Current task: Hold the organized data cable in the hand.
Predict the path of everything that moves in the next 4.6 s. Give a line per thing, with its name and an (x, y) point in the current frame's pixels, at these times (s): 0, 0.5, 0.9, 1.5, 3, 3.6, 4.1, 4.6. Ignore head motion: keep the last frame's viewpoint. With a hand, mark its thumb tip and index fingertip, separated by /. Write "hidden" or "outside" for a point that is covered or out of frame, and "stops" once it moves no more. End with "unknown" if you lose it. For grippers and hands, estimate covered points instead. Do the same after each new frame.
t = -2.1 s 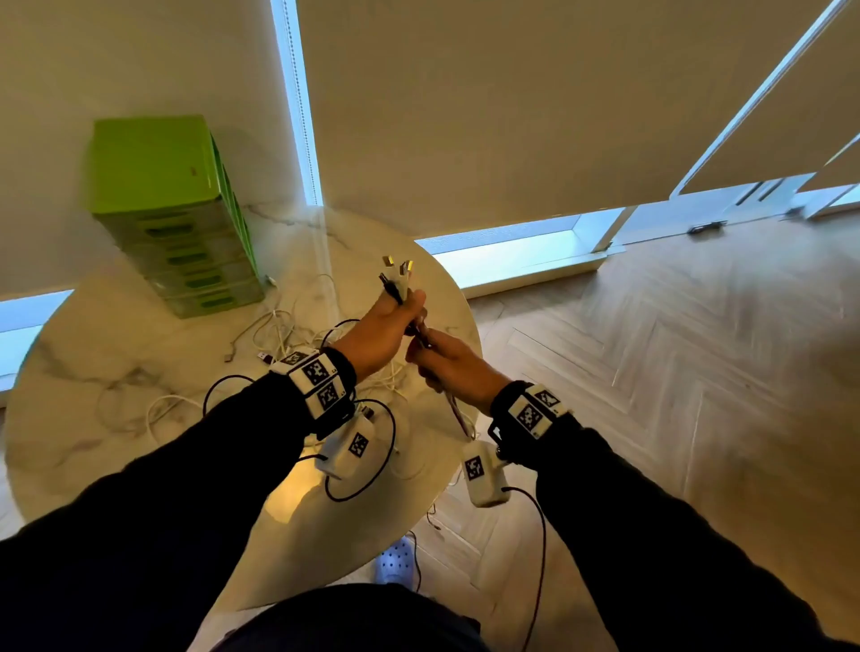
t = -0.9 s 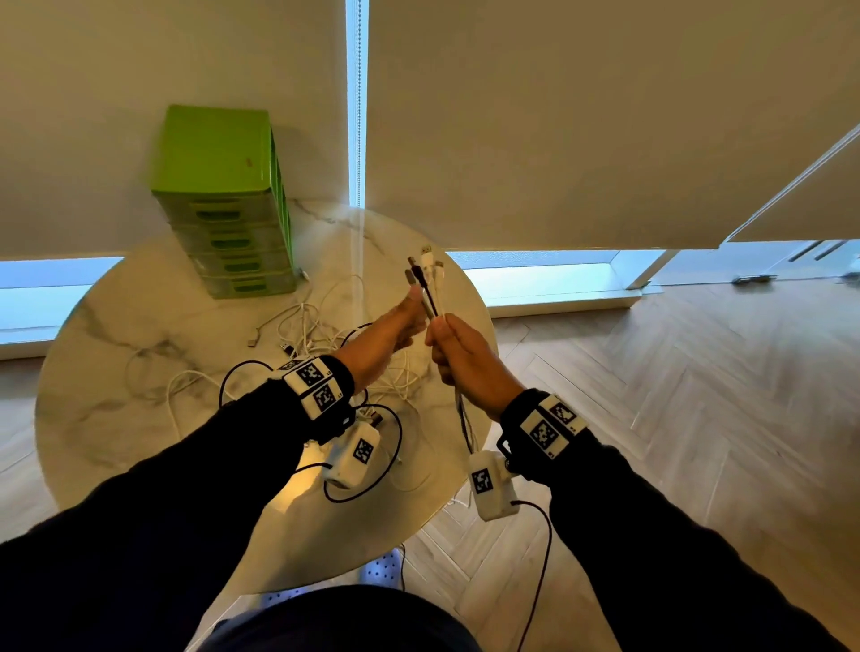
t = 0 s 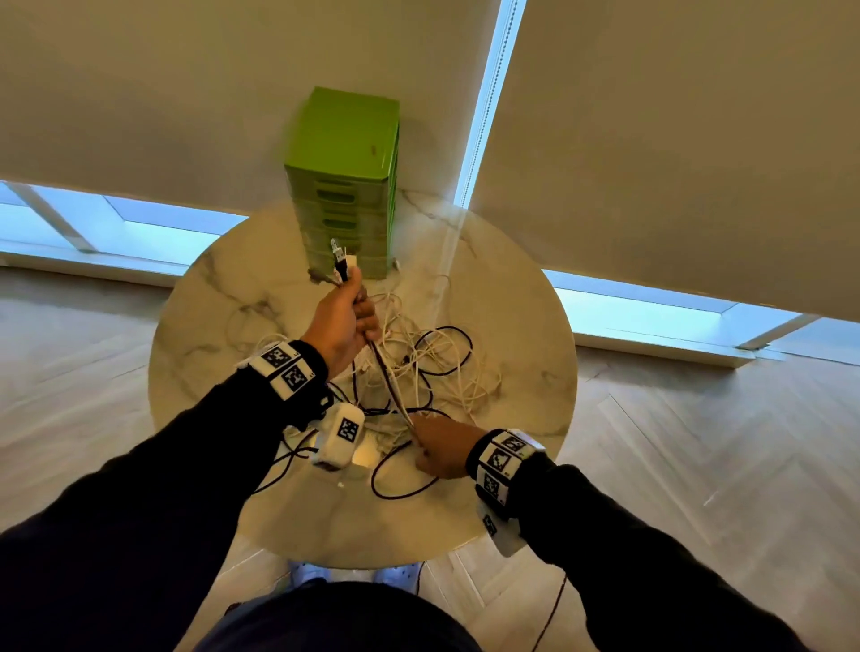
bundle of black and white data cables: (382, 363) (341, 341) (337, 338) (329, 348) (356, 356) (305, 310) (310, 347) (310, 308)
white data cable: (368, 299) (368, 299) (383, 295) (381, 299) (361, 322) (361, 326) (351, 269) (339, 303)
left hand: (356, 268)/(357, 301) (326, 266)/(317, 284) (328, 276)/(320, 286) (328, 286)/(317, 298) (352, 283)/(365, 283) (236, 218)/(258, 236) (303, 257)/(324, 287) (272, 223)/(288, 246)
right hand: (418, 456)/(418, 440) (364, 321)/(367, 310) (393, 294)/(407, 302) (384, 283)/(406, 291) (353, 308)/(354, 311) (396, 352)/(399, 368) (368, 272)/(375, 291) (360, 321)/(373, 345)

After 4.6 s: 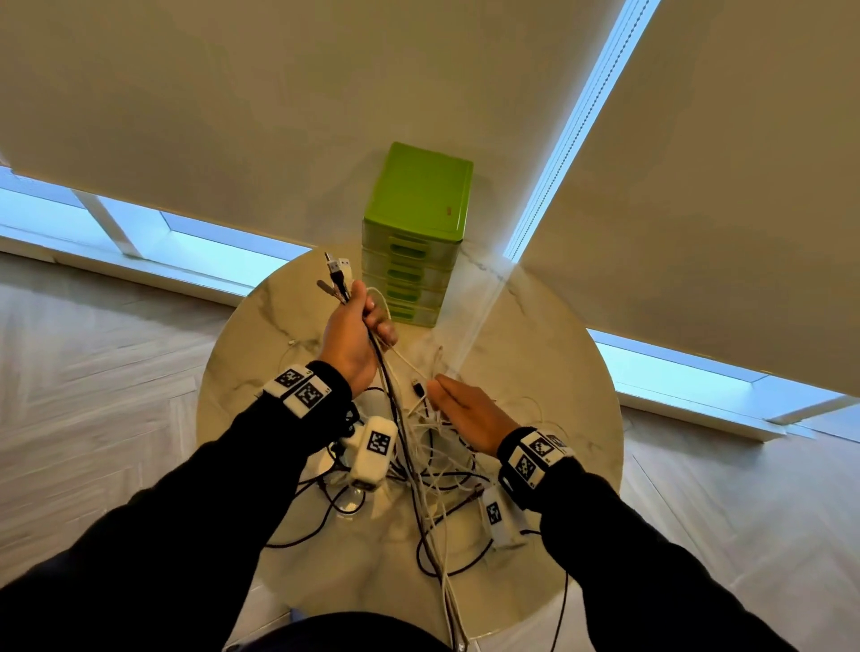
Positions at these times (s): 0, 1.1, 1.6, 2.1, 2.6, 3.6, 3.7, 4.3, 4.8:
bundle of black and white data cables: (383, 370) (390, 363) (358, 368) (412, 400) (384, 415) (600, 529) (603, 533) (607, 522) (590, 503)
white data cable: (410, 366) (424, 347) (427, 347) (433, 350) (462, 353) (610, 561) (612, 574) (622, 578) (683, 526)
left hand: (356, 282)/(371, 307) (365, 281)/(377, 298) (350, 264)/(356, 290) (427, 318)/(430, 338) (399, 311)/(402, 314) (696, 466)/(700, 432) (701, 469)/(702, 448) (666, 447)/(673, 481) (628, 412)/(642, 445)
right hand: (428, 385)/(437, 410) (445, 371)/(455, 394) (486, 365)/(498, 388) (435, 345)/(433, 363) (477, 396)/(482, 410) (661, 493)/(642, 496) (678, 500)/(658, 502) (609, 540)/(617, 493) (703, 536)/(699, 550)

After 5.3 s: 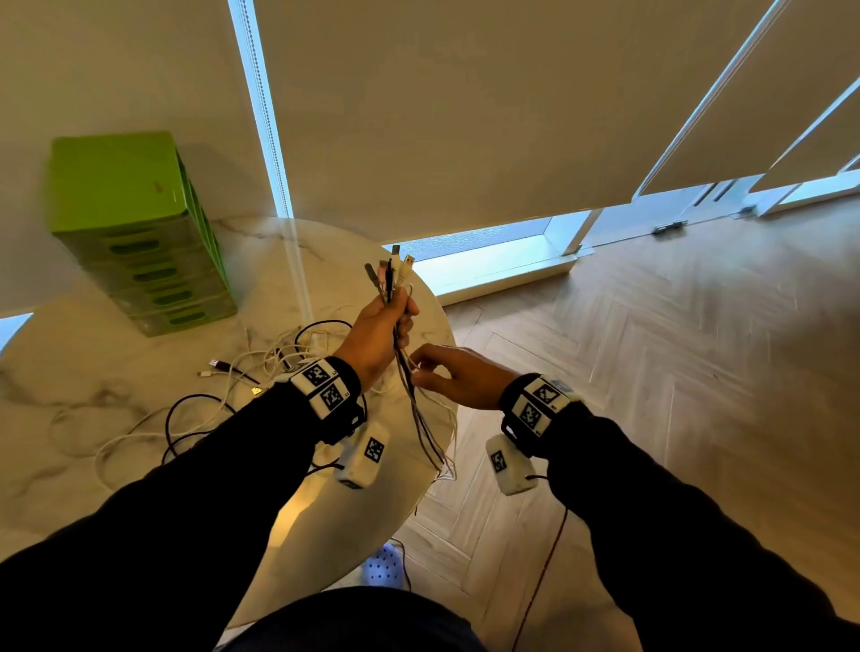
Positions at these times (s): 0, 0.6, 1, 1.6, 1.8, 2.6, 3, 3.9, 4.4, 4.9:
bundle of black and white data cables: (404, 370) (385, 364) (411, 360) (384, 344) (385, 344) (398, 349) (339, 332) (212, 409) (214, 412) (228, 402)
white data cable: (433, 401) (470, 391) hidden hidden hidden hidden hidden hidden hidden hidden
white data cable: hidden hidden hidden hidden hidden hidden hidden (257, 383) (270, 383) (236, 347)
left hand: (399, 290)/(414, 312) (360, 287)/(379, 307) (419, 295)/(423, 323) (371, 262)/(337, 243) (360, 246)/(362, 253) (369, 268)/(359, 292) (274, 240)/(279, 263) (164, 334)/(157, 357) (174, 348)/(169, 368) (205, 323)/(206, 343)
right hand: (415, 375)/(410, 364) (490, 384)/(501, 376) (377, 392)/(384, 386) (377, 378)/(408, 395) (376, 384)/(409, 398) (412, 413)/(447, 413) (400, 418)/(412, 409) (268, 376)/(276, 381) (275, 377)/(281, 367) (237, 347)/(245, 347)

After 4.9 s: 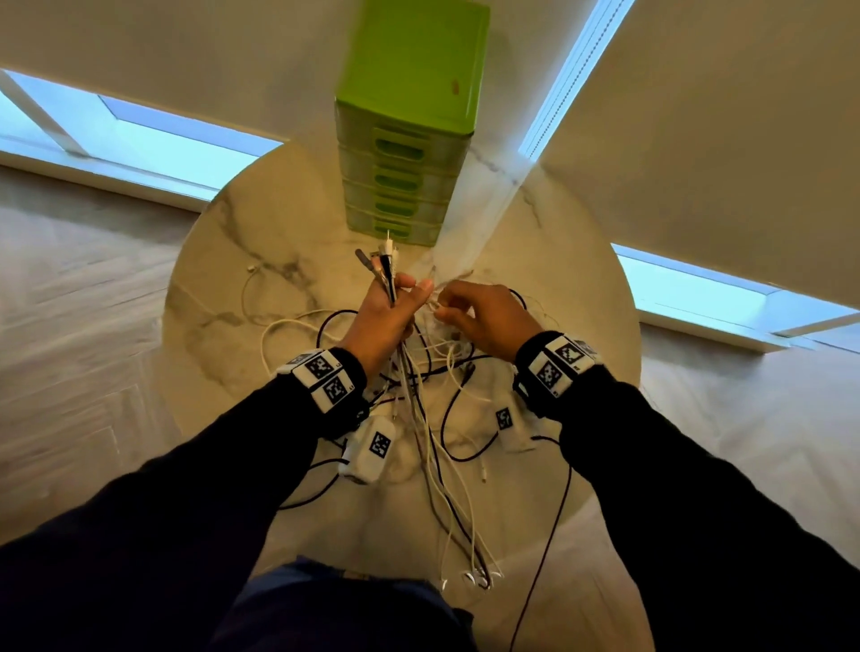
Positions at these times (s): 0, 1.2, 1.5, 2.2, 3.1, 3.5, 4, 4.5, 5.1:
bundle of black and white data cables: (407, 370) (445, 401) (445, 395) (392, 338) (431, 367) (364, 319) (404, 381) (355, 332) (388, 364)
white data cable: (438, 309) (457, 354) (453, 350) (441, 314) (447, 308) (442, 308) (442, 333) (439, 295) (475, 261)
left hand: (431, 279)/(414, 291) (476, 291)/(452, 276) (453, 282)/(444, 275) (357, 216)/(370, 204) (431, 261)/(447, 292) (327, 176)/(343, 208) (433, 263)/(447, 312) (336, 200)/(349, 215) (434, 257)/(436, 262)
right hand: (439, 309)/(445, 314) (462, 338)/(452, 339) (455, 340)/(455, 355) (472, 350)/(475, 366) (443, 320)/(447, 346) (492, 355)/(503, 380) (444, 295)/(441, 311) (492, 329)/(500, 359) (493, 286)/(484, 301)

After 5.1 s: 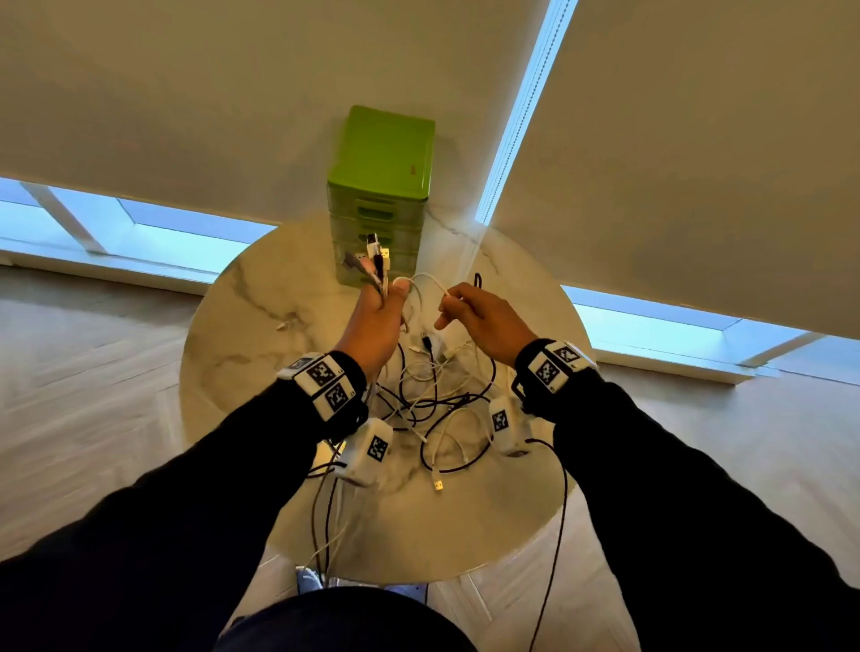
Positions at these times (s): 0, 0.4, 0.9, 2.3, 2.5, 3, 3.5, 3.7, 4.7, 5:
bundle of black and white data cables: (372, 363) (396, 384) (350, 369) (545, 450) (550, 439) (537, 429) (555, 428) (550, 419) (411, 359) (414, 374)
white data cable: (433, 280) (439, 315) (402, 335) (624, 428) (651, 447) (566, 455) hidden hidden hidden hidden
left hand: (401, 276)/(404, 284) (431, 297)/(438, 320) (371, 278)/(366, 264) (610, 358)/(610, 360) (590, 344)/(592, 367) (577, 331)/(580, 359) (600, 343)/(594, 371) (601, 345)/(592, 370) (399, 271)/(391, 282) (420, 289)/(412, 295)
right hand: (448, 298)/(444, 312) (436, 332)/(432, 342) (478, 342)/(470, 340) (618, 436)/(606, 451) (654, 472)/(649, 474) (581, 400)/(578, 410) (524, 453)/(548, 379) (511, 442)/(535, 470) (432, 390)/(434, 398) (478, 346)/(484, 344)

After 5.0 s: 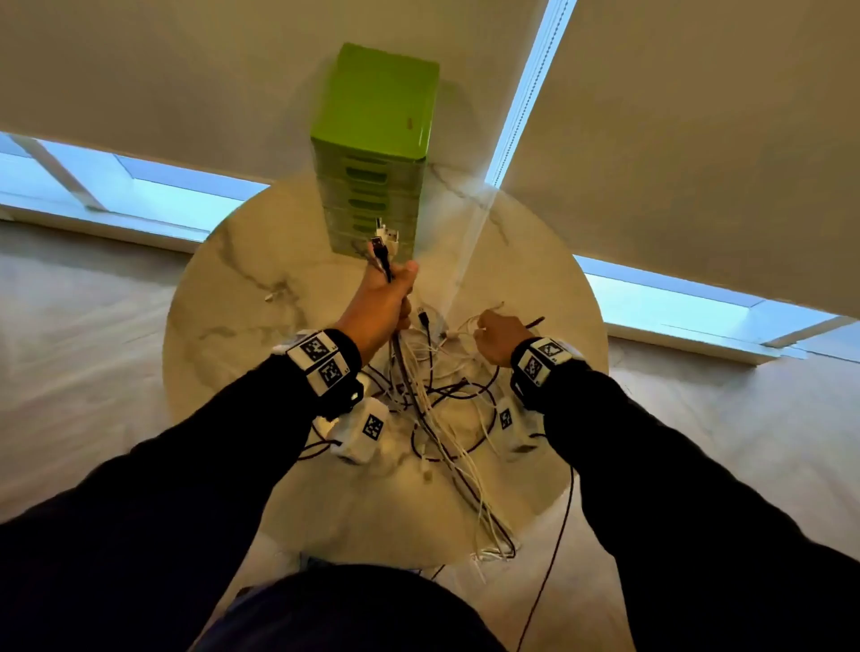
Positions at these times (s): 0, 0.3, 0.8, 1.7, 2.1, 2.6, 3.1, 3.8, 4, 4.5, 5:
bundle of black and white data cables: (402, 360) (412, 369) (436, 354) (407, 373) (410, 379) (378, 329) (396, 366) (391, 337) (346, 316) (384, 372) (360, 356)
white data cable: (473, 320) (467, 325) (462, 270) (443, 286) (418, 315) (435, 328) (426, 275) (420, 311) (416, 306) (424, 286) (437, 312)
left hand: (411, 265)/(401, 273) (427, 284)/(412, 292) (445, 263)/(443, 279) (406, 273)/(401, 286) (401, 275)/(414, 294) (322, 210)/(344, 242) (406, 263)/(418, 299) (378, 228)/(384, 261) (319, 195)/(334, 228) (412, 264)/(423, 295) (360, 232)/(373, 241)
right hand: (478, 326)/(486, 324) (477, 340)/(476, 344) (469, 278)/(468, 283) (454, 292)/(449, 294) (417, 311)/(419, 315) (468, 353)/(478, 380) (433, 284)/(437, 303) (432, 322)/(443, 348) (474, 345)/(481, 368) (427, 293)/(434, 309) (484, 358)/(496, 383)

